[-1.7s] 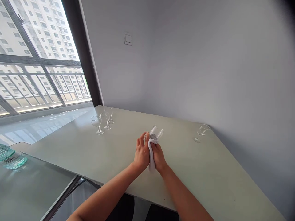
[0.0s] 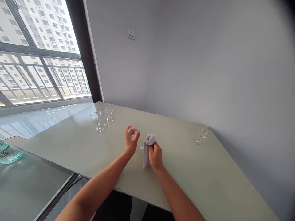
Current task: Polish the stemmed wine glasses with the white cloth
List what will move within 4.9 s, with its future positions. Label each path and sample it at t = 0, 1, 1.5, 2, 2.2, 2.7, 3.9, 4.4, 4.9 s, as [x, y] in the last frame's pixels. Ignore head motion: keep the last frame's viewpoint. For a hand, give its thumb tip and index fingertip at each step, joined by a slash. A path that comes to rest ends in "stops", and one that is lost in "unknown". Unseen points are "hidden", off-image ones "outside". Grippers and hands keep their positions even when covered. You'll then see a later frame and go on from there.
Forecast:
white cloth: [147, 148] [149, 163] [149, 163] [149, 163] [148, 164] [146, 164] [160, 143] [151, 142] [152, 146]
clear stemmed wine glass: [135, 136] [168, 133] [190, 131] stops
clear stemmed wine glass: [97, 121] [97, 121] [97, 121] [97, 121] [97, 121] [96, 119] [147, 133] [149, 138] [151, 142]
left hand: [139, 132]/[132, 127] [147, 138]/[142, 129] [144, 139]/[142, 132] [133, 132]/[132, 127] [117, 127]/[112, 125] [104, 120]/[92, 120] [146, 137]/[144, 129] [147, 140]/[151, 134] [150, 147]/[147, 146]
right hand: [150, 144]/[147, 145] [165, 134]/[165, 136] [186, 135]/[185, 137] [183, 134]/[184, 134] [148, 145]/[151, 153] [136, 150]/[144, 154] [162, 138]/[159, 137] [149, 142]/[148, 145] [153, 147]/[153, 149]

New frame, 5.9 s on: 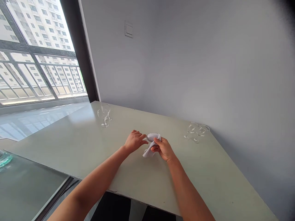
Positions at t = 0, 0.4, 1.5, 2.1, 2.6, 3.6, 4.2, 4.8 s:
white cloth: [152, 143] [158, 150] [153, 134] [159, 139] [151, 138] [146, 142] [148, 142] [142, 148]
clear stemmed wine glass: [151, 139] [152, 147] [152, 134] [154, 137] [151, 132] [141, 135] [140, 135] [134, 129]
left hand: [149, 143]/[146, 139] [149, 152]/[147, 153] [143, 144]/[147, 133] [148, 145]/[150, 132] [146, 142]/[148, 130] [146, 136]/[144, 131] [145, 134]/[141, 130] [141, 131]/[136, 124]
right hand: [154, 138]/[152, 140] [160, 154]/[161, 156] [147, 142]/[145, 139] [163, 136]/[162, 138] [151, 140]/[150, 138] [145, 149]/[145, 149] [147, 147]/[146, 145] [143, 145]/[140, 150]

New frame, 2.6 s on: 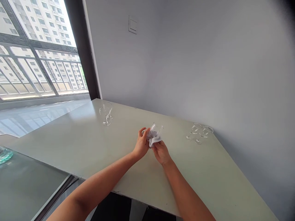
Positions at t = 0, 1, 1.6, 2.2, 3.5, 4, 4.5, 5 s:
white cloth: [153, 138] [148, 142] [150, 141] [145, 147] [140, 165] [140, 165] [134, 161] [145, 153]
clear stemmed wine glass: [154, 132] [144, 135] [142, 135] [138, 129] [181, 128] stops
clear stemmed wine glass: [106, 117] [106, 117] [106, 117] [106, 117] [106, 117] [106, 117] [106, 117] [126, 125]
left hand: [148, 142]/[151, 130] [149, 135]/[146, 130] [148, 134]/[143, 130] [144, 130]/[139, 123] [154, 142]/[148, 131] [151, 139]/[147, 130] [114, 124]/[107, 122] unknown
right hand: [153, 140]/[152, 138] [147, 149]/[147, 149] [149, 147]/[148, 144] [145, 145]/[142, 149] [178, 131]/[178, 130] [180, 132]/[183, 132] [129, 183]/[129, 165] [151, 150]/[153, 157]

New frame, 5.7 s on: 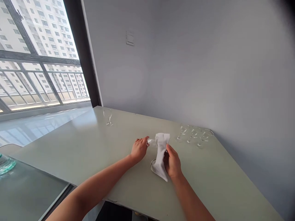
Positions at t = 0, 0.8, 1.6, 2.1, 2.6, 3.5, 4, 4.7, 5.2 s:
white cloth: [161, 155] [150, 157] [156, 155] [154, 158] [148, 163] [154, 152] [158, 146] [152, 161] [158, 147]
clear stemmed wine glass: [153, 142] [152, 150] [154, 150] [151, 152] [148, 156] [153, 152] [160, 141] [152, 144] [142, 140]
left hand: [147, 143]/[149, 138] [146, 147]/[153, 141] [147, 153]/[148, 150] [145, 156]/[146, 153] [140, 158]/[141, 158] [147, 161]/[146, 158] [152, 145]/[155, 136] [155, 148]/[156, 142] [146, 140]/[143, 139]
right hand: [168, 146]/[163, 146] [154, 152]/[151, 151] [159, 154]/[156, 155] [157, 157]/[155, 159] [149, 164]/[148, 169] [155, 151]/[151, 149] [163, 147]/[157, 142] [156, 150]/[153, 155] [158, 152]/[155, 154]

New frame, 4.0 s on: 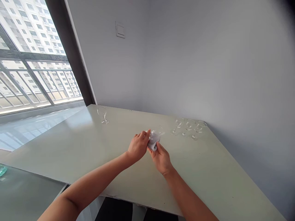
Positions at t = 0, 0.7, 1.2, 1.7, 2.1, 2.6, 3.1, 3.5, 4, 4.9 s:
white cloth: [153, 141] [148, 156] [153, 142] [144, 147] [149, 145] [139, 154] [139, 158] [139, 158] [139, 158] [136, 157]
clear stemmed wine glass: [155, 136] [147, 139] [138, 136] [137, 135] [134, 134] [133, 137] [136, 136] [154, 132] [167, 126] [167, 125]
left hand: [148, 140]/[151, 131] [151, 143]/[152, 137] [142, 136]/[140, 135] [141, 135]/[142, 139] [139, 133]/[140, 135] [143, 140]/[135, 132] [142, 140]/[138, 133] [145, 144]/[141, 132] [145, 145]/[145, 136] [104, 122]/[97, 120]
right hand: [158, 141]/[153, 137] [152, 145]/[149, 150] [154, 146]/[152, 148] [147, 153]/[140, 149] [151, 145]/[148, 143] [146, 152]/[144, 151] [143, 140]/[144, 140] [152, 137]/[151, 138] [166, 130]/[165, 133] [144, 157]/[149, 160]

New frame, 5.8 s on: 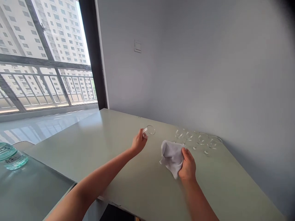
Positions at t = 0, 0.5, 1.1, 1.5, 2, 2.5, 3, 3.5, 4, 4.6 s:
white cloth: [172, 157] [174, 156] [156, 160] [161, 160] [162, 158] [162, 160] [163, 159] [169, 146] [163, 157] [160, 151]
clear stemmed wine glass: [148, 131] [153, 145] [160, 153] [161, 154] [161, 154] [161, 155] [161, 154] [152, 147] [160, 157] [160, 146]
left hand: [145, 137]/[146, 132] [148, 146]/[150, 141] [152, 154]/[157, 149] [157, 158]/[160, 150] [158, 158]/[158, 151] [156, 158]/[154, 161] [155, 159]/[157, 154] [150, 149]/[151, 149] [157, 161]/[159, 155] [157, 152]/[157, 144]
right hand: [183, 150]/[182, 154] [178, 152]/[178, 153] [156, 160]/[154, 159] [163, 154]/[161, 160] [167, 151]/[164, 157] [161, 159]/[160, 164] [161, 162]/[160, 164] [172, 152]/[169, 150] [164, 153]/[161, 153] [162, 153]/[160, 152]

